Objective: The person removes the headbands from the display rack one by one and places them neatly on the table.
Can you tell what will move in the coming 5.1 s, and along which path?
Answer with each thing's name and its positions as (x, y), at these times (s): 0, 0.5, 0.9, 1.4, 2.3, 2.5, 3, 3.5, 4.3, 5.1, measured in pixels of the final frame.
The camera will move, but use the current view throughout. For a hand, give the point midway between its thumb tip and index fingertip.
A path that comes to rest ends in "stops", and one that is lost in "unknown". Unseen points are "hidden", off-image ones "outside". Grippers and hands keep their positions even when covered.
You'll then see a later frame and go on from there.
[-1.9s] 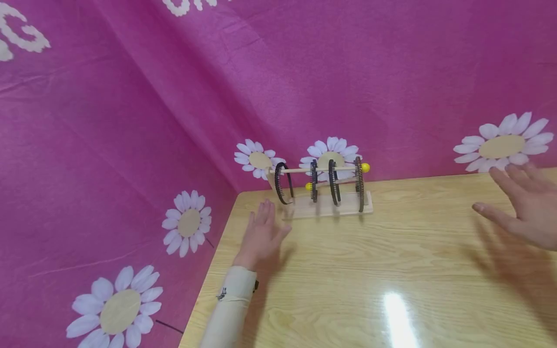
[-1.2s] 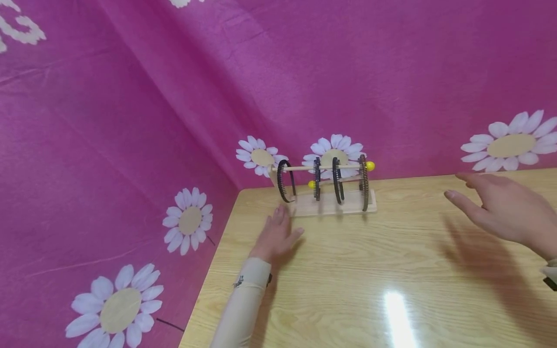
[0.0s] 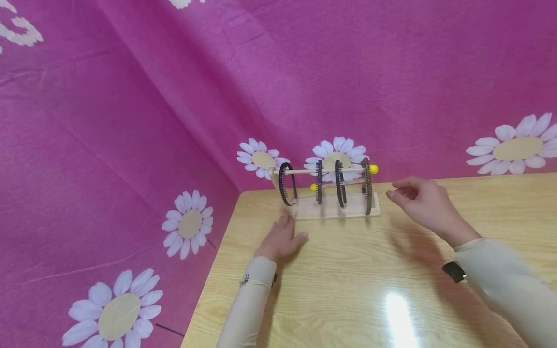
brown beaded toothed headband: (368, 185) (368, 185) (368, 185) (367, 186) (368, 184) (370, 181) (369, 175) (370, 165) (377, 149) (354, 181)
right hand: (388, 189) (379, 187) (372, 188) (366, 189) (368, 186) (371, 183) (371, 176) (373, 165) (387, 151) (381, 173)

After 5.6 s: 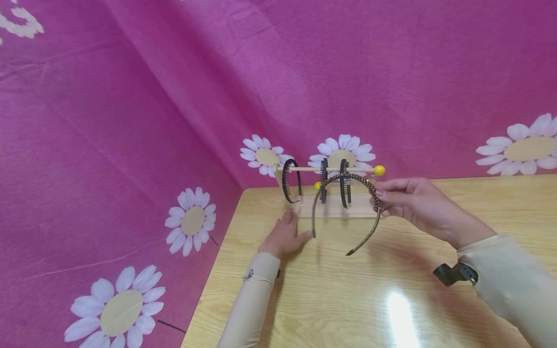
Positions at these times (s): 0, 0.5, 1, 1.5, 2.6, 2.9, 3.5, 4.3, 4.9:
brown beaded toothed headband: (348, 208) (343, 230) (345, 239) (343, 243) stops
right hand: (374, 193) (366, 211) (364, 220) (359, 224) (362, 226) (362, 226) (364, 223) (346, 192) (341, 188)

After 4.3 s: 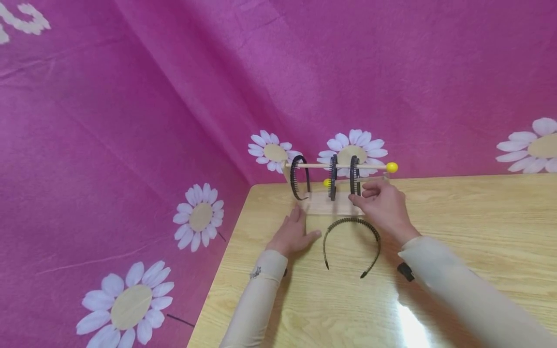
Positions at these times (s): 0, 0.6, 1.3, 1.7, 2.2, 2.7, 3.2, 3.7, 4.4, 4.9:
black toothed headband: (354, 178) (355, 177) (355, 175) (356, 166) (361, 154) (364, 145) (376, 141) (392, 167) (405, 208) (408, 230)
right hand: (356, 190) (351, 186) (355, 181) (358, 172) (364, 162) (369, 155) (387, 151) (413, 170) (434, 203) (429, 222)

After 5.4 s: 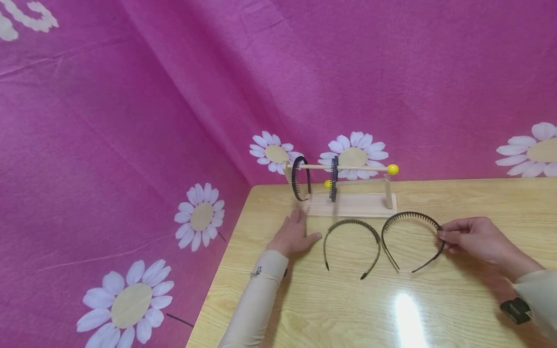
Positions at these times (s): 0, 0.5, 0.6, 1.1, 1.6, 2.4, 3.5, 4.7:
black headband with spaced teeth: (334, 179) (334, 179) (334, 179) (334, 179) (334, 179) (334, 179) (335, 178) (338, 167)
right hand: (434, 233) (432, 237) (431, 237) (432, 239) (417, 216) (361, 191) (331, 188) (338, 172)

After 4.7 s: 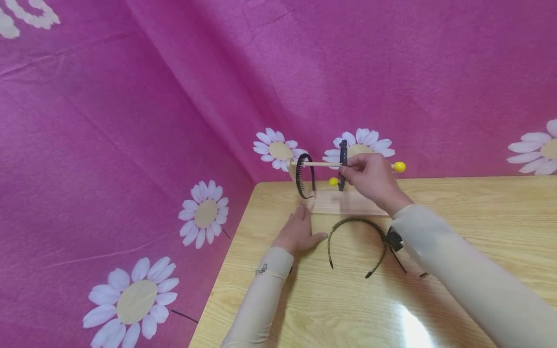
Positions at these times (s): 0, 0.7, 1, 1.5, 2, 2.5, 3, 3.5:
black headband with spaced teeth: (343, 165) (346, 157) (347, 152) (351, 145) (373, 147) (400, 156) (425, 180) (454, 203)
right hand: (342, 170) (346, 156) (349, 153) (361, 147) (391, 148) (427, 152) (454, 163) (476, 184)

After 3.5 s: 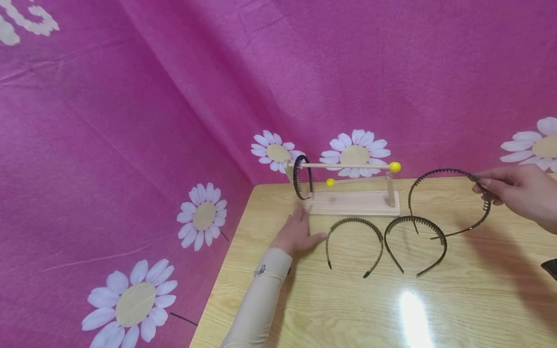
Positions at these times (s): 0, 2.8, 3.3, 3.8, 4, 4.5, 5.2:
black headband with spaced teeth: (449, 202) hidden hidden (486, 249) stops

